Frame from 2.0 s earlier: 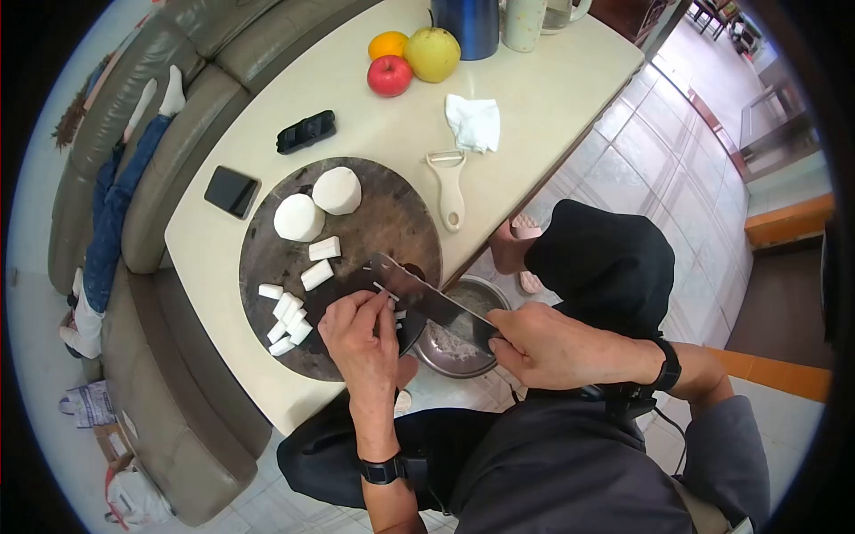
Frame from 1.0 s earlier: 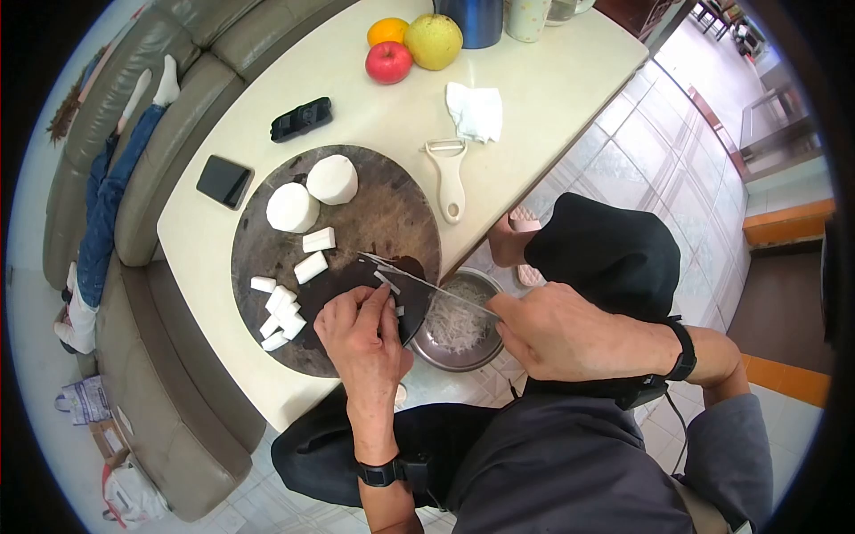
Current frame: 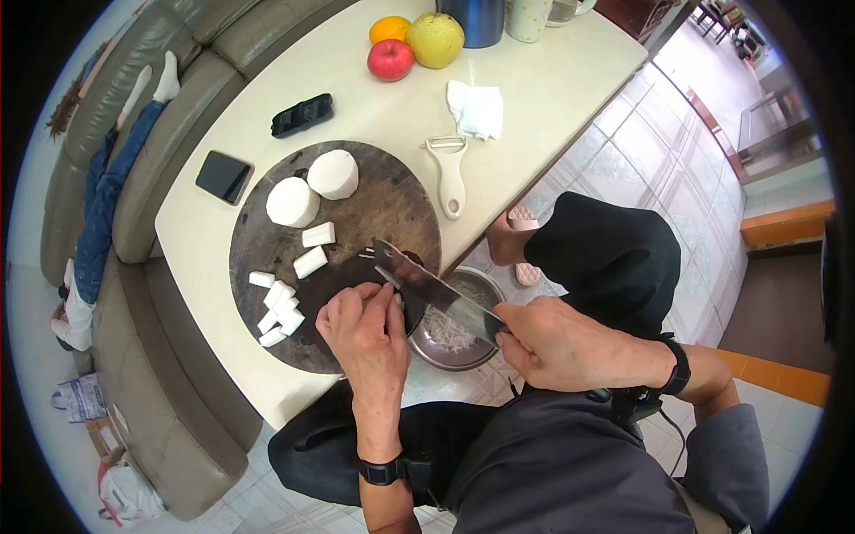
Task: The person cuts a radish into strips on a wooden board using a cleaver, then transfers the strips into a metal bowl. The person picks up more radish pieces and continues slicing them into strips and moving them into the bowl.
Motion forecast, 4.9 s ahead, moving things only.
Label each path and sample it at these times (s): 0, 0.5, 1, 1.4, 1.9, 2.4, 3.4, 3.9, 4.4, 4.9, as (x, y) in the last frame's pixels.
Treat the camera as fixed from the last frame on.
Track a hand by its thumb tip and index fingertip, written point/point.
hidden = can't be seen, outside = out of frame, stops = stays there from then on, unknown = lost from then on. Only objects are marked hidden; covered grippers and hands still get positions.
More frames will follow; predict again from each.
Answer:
steel cleaver with black handle: (438, 294) (436, 290) (422, 287) (400, 257) (402, 256) (406, 248) (395, 278) (390, 282) (399, 273) (388, 279)
left hand: (394, 300)/(389, 287) (399, 299)/(395, 285) (398, 302)/(393, 286) (378, 301)/(372, 289) (364, 315)/(365, 303) (374, 314)/(373, 299) (380, 298)/(381, 280) (386, 307)/(384, 285) stops
right hand: (511, 350)/(521, 340) (517, 348)/(521, 334) (509, 350)/(509, 333) (482, 309)/(478, 298) (493, 308)/(488, 294) (487, 285)/(489, 277) (503, 305)/(490, 286) (493, 311)/(487, 290) (502, 303)/(501, 289) (486, 301)/(481, 285)

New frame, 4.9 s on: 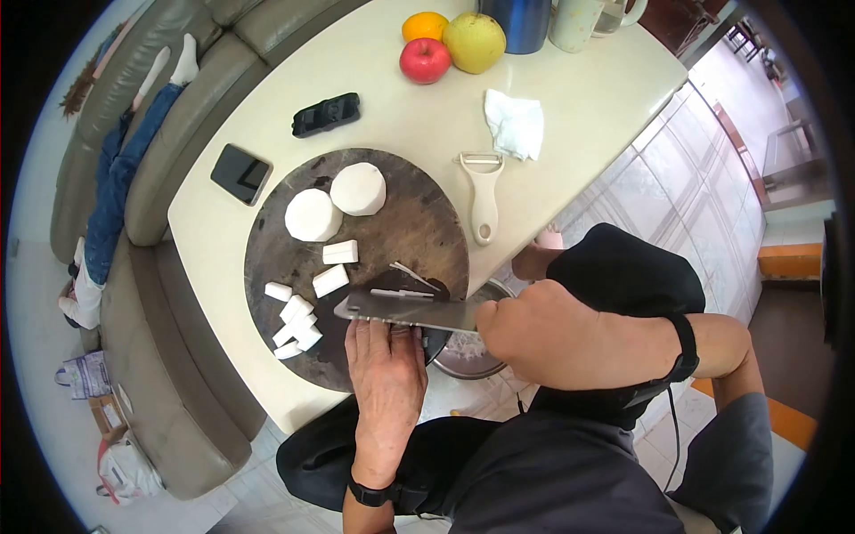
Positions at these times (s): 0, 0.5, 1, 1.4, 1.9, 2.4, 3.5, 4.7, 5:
steel cleaver with black handle: (414, 312) (423, 313) (411, 309) (417, 313) (418, 302) (420, 297) (421, 317) (414, 280) (421, 297)
left hand: (412, 335)/(403, 312) (412, 336)/(402, 316) (410, 338)/(400, 312) (411, 337)/(400, 315) (370, 350)/(370, 333) (352, 339)/(358, 329) (391, 335)/(391, 324) (385, 337)/(381, 323) (373, 346)/(370, 334)
right hand: (512, 343)/(509, 328) (532, 337)/(524, 322) (522, 335)/(512, 319) (523, 331)/(515, 317) (518, 335)/(513, 321) (518, 331)/(515, 318) (529, 336)/(522, 320) (524, 320)/(522, 309) (519, 329)/(523, 320)

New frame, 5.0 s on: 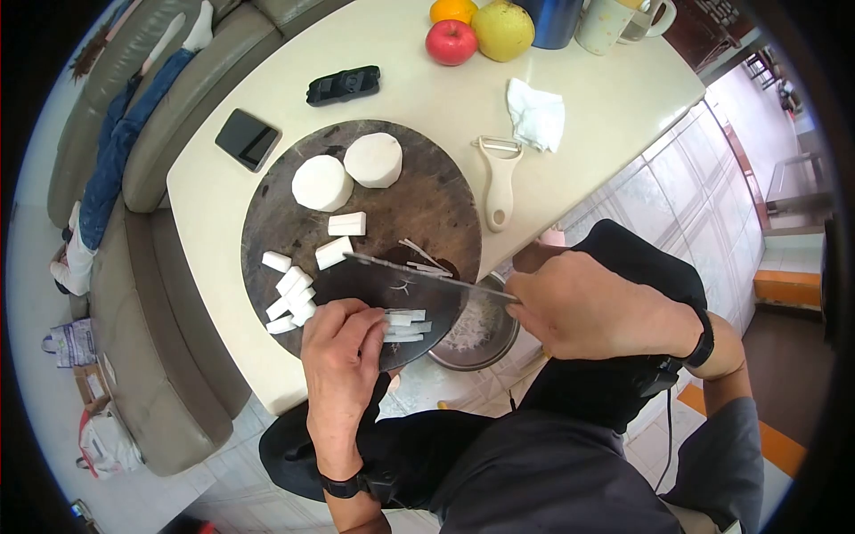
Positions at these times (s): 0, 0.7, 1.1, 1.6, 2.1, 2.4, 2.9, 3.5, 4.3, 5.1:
steel cleaver with black handle: (433, 276) (433, 281) (431, 280) (442, 281) (442, 300) (438, 307) (437, 303) (434, 288) (435, 301) (429, 297)
left hand: (375, 325)/(373, 312) (395, 336)/(394, 324) (397, 318)/(396, 307) (413, 321)/(411, 297) (434, 330)/(419, 301) (433, 335)/(418, 312) (432, 331)/(421, 308) (431, 330)/(417, 300) (431, 332)/(416, 299) (365, 316)/(368, 301)
right hand: (533, 318)/(537, 309) (533, 319)/(533, 304) (535, 324)/(532, 303) (545, 322)/(540, 301) (549, 337)/(546, 317) (544, 345)/(539, 324) (539, 345)/(536, 331) (541, 337)/(538, 323) (544, 343)/(539, 322) (540, 336)/(537, 323)

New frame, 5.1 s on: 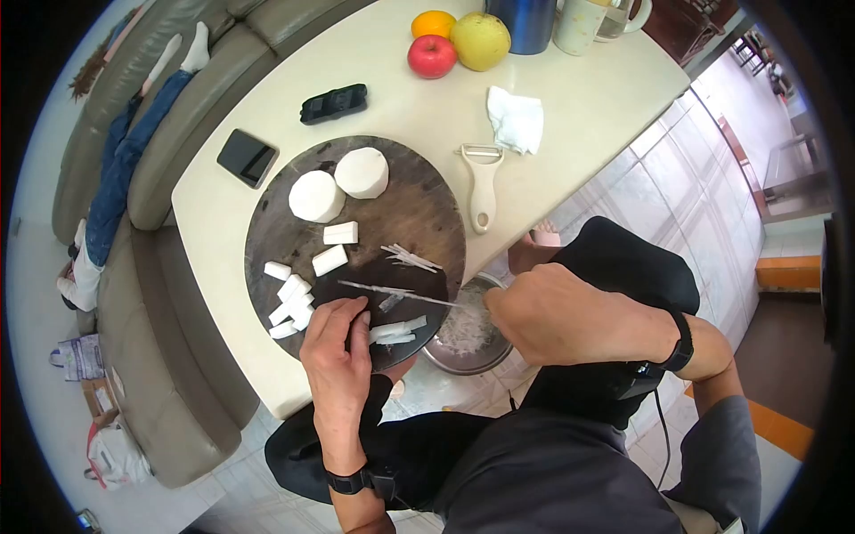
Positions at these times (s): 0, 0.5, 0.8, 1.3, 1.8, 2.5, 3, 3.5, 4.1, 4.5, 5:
steel cleaver with black handle: (415, 296) (420, 293) (420, 291) (416, 304) (390, 301) (421, 272) (425, 284) (443, 288) (454, 316) (498, 268) (456, 285)
left hand: (358, 316)/(359, 302) (377, 316)/(375, 301) (368, 303)/(368, 292) (382, 321)/(381, 302) (380, 330)/(381, 310) (370, 317)/(363, 290) (399, 307)/(396, 279) (378, 297)/(378, 276) (373, 294)/(392, 269) (355, 290)/(371, 273) (371, 279)/(380, 261)
right hand: (523, 329)/(519, 316) (523, 322)/(519, 308) (524, 320)/(519, 305) (516, 339)/(514, 320) (484, 337)/(489, 332) (499, 309)/(499, 297) (488, 336)/(494, 320) (510, 337)/(510, 320) (513, 358)/(503, 372) (540, 303)/(532, 312) (496, 315)/(493, 323)

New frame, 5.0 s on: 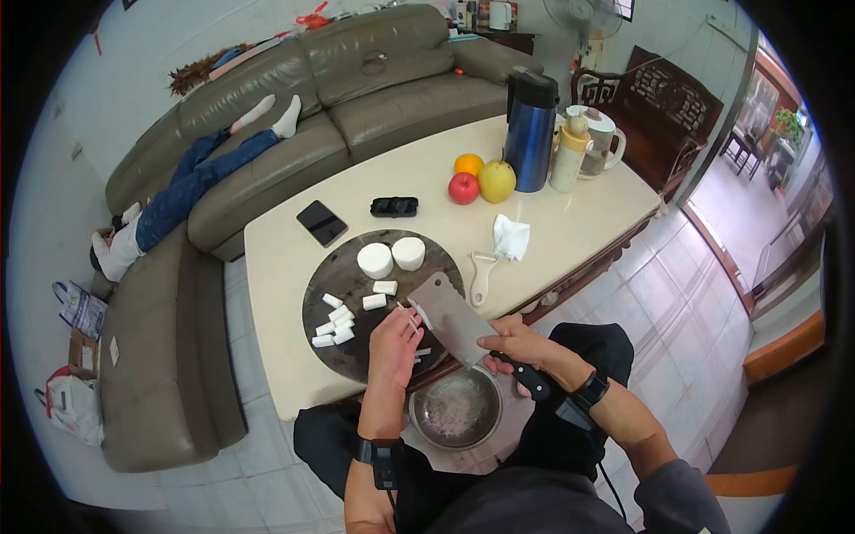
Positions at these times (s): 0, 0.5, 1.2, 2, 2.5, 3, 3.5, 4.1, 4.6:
steel cleaver with black handle: (456, 320) (480, 342) (498, 404) (515, 391) (491, 370) (470, 337) (489, 341) (493, 353) (495, 348)
bunch of thin radish strips: (419, 315) (443, 325) (453, 389) (455, 408) stops
thin flat radish slice: hidden hidden (382, 357) (382, 357) (386, 356) (383, 348) (413, 338) stops
thin flat radish slice: hidden hidden (406, 352) (406, 352) (406, 352) (406, 352) (406, 352) (405, 351) (418, 321)
left hand: (403, 310)/(409, 306) (426, 331)/(427, 317) (463, 393)/(451, 377) (436, 400)/(433, 394) (404, 373)/(400, 362) (377, 347)/(379, 343) (402, 346)/(406, 332) (397, 349)/(400, 344) (410, 323)/(414, 319)
right hand: (479, 343)/(476, 351) (513, 372)/(507, 384) (528, 432)/(530, 441) (541, 423)/(541, 432) (527, 408)/(537, 410) (505, 372)/(514, 370) (520, 379)/(532, 382) (528, 391)/(532, 390) (527, 390)/(536, 390)

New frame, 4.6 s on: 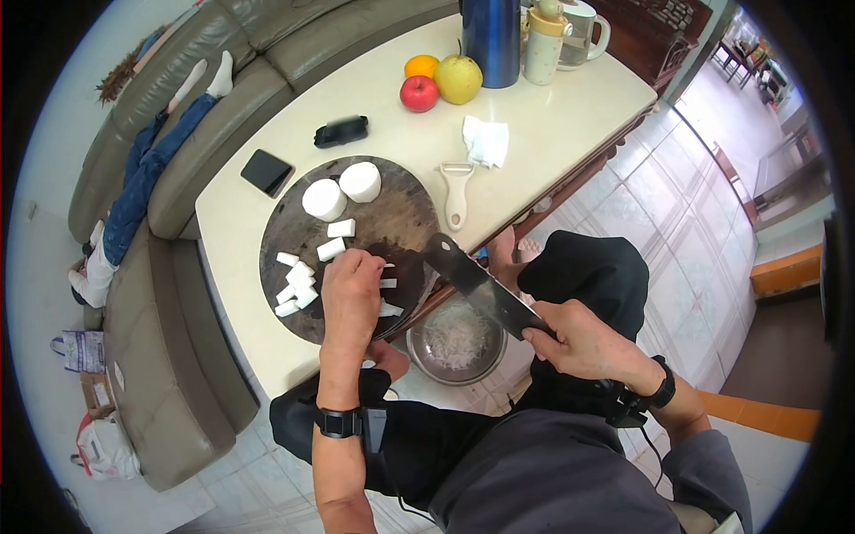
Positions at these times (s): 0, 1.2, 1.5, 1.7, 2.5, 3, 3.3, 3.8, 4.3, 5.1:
steel cleaver with black handle: (482, 287) (479, 303) (482, 302) (481, 301) (462, 304) (443, 314) (437, 321) (438, 322) (472, 303) (490, 304)
thin flat radish slice: (391, 310) (391, 310) (388, 296) (380, 297) stops
small radish sliver: hidden hidden hidden hidden (364, 320) (362, 320) (355, 320) (348, 312) (399, 323) hidden
left hand: (374, 269)/(377, 264) (369, 289)/(367, 285) (390, 301)/(383, 293) (370, 307)/(359, 293) (354, 333)/(360, 322) (351, 339)/(355, 328) (345, 334)/(347, 327) (338, 323)/(341, 314) (396, 340)/(388, 321) (381, 350)/(376, 337)
right hand: (528, 337)/(539, 335) (527, 353)/(540, 349) (530, 352)/(540, 348) (530, 351)/(541, 348) (515, 355)/(527, 349) (501, 362)/(510, 355) (494, 367)/(499, 356) (495, 367)/(506, 359) (523, 354)/(531, 347) (542, 353)/(546, 345)

